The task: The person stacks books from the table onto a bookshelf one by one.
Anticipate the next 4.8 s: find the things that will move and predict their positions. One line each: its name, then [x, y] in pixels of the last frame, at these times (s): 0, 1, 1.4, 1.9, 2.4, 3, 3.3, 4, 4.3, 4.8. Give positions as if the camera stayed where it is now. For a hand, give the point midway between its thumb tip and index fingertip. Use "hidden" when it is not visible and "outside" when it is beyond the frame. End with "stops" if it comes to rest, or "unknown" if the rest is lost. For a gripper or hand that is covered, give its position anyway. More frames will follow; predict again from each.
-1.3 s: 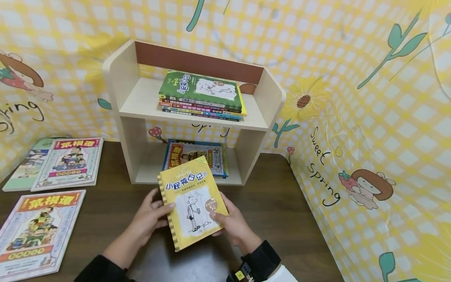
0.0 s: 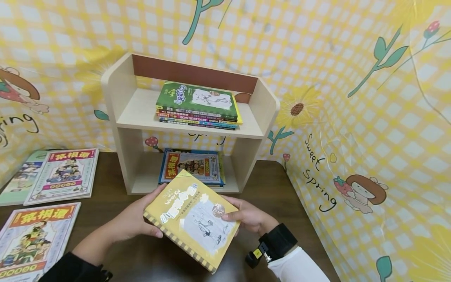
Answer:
yellow cartoon diary book: [192, 221] [190, 191] [184, 183] [183, 185] [186, 188] [187, 189] [188, 187] [191, 178] [191, 176] [192, 171]
left hand: [159, 205] [157, 193] [152, 189] [154, 192] [158, 193] [160, 193] [162, 191] [167, 183] [169, 180] [169, 176]
right hand: [210, 206] [220, 182] [206, 192] [207, 192] [206, 195] [204, 195] [205, 193] [207, 186] [207, 184] [209, 180]

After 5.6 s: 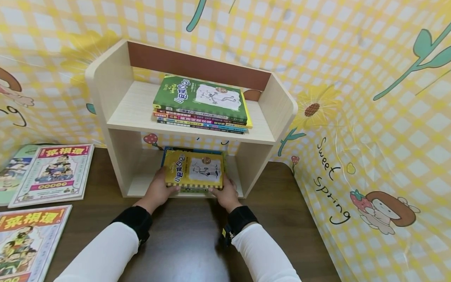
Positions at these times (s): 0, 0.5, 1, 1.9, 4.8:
lavender book with orange-red title banner: [23, 246] [23, 246] [23, 246] [23, 246] [53, 241]
left hand: [167, 174] [168, 173] [168, 173] [157, 188] [28, 256]
right hand: [210, 179] [211, 177] [211, 177] [207, 202] [209, 234]

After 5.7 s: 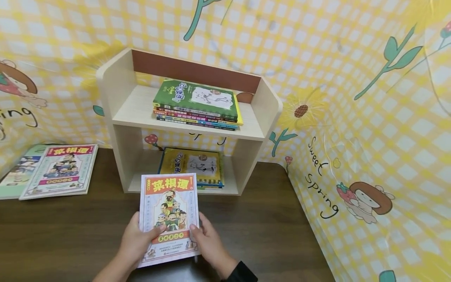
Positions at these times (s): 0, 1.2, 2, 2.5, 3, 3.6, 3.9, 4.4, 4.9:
lavender book with orange-red title banner: [169, 219] [186, 226] [191, 231] [188, 227] [187, 219] [184, 206] [182, 201] [180, 196] [185, 178]
left hand: [153, 219] [150, 209] [159, 215] [155, 214] [156, 213] [153, 207] [151, 206] [145, 204] [146, 186]
right hand: [189, 215] [207, 216] [209, 216] [209, 211] [217, 197] [212, 202] [210, 206] [210, 207] [220, 189]

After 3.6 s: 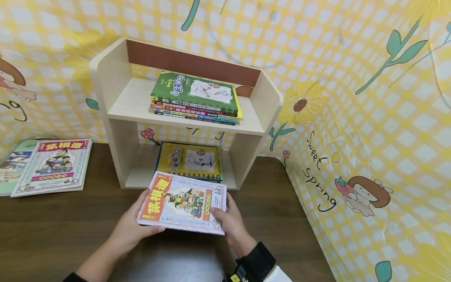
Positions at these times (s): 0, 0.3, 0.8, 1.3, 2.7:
lavender book with orange-red title banner: [184, 203] [182, 198] [180, 193] [186, 175] [193, 107]
left hand: [152, 204] [150, 203] [144, 201] [145, 183] [157, 106]
right hand: [212, 197] [210, 202] [210, 203] [221, 186] [221, 117]

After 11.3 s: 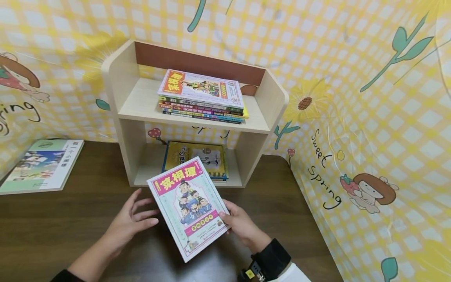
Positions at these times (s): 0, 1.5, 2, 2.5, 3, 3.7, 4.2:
pale green book with magenta title banner: [190, 207] [190, 219] [189, 201] [187, 184] stops
left hand: [143, 202] [155, 211] [153, 202] [152, 192] [153, 191] [161, 189] [165, 186]
right hand: [210, 205] [213, 203] [219, 186] [215, 191] [216, 192] [212, 191] [210, 189]

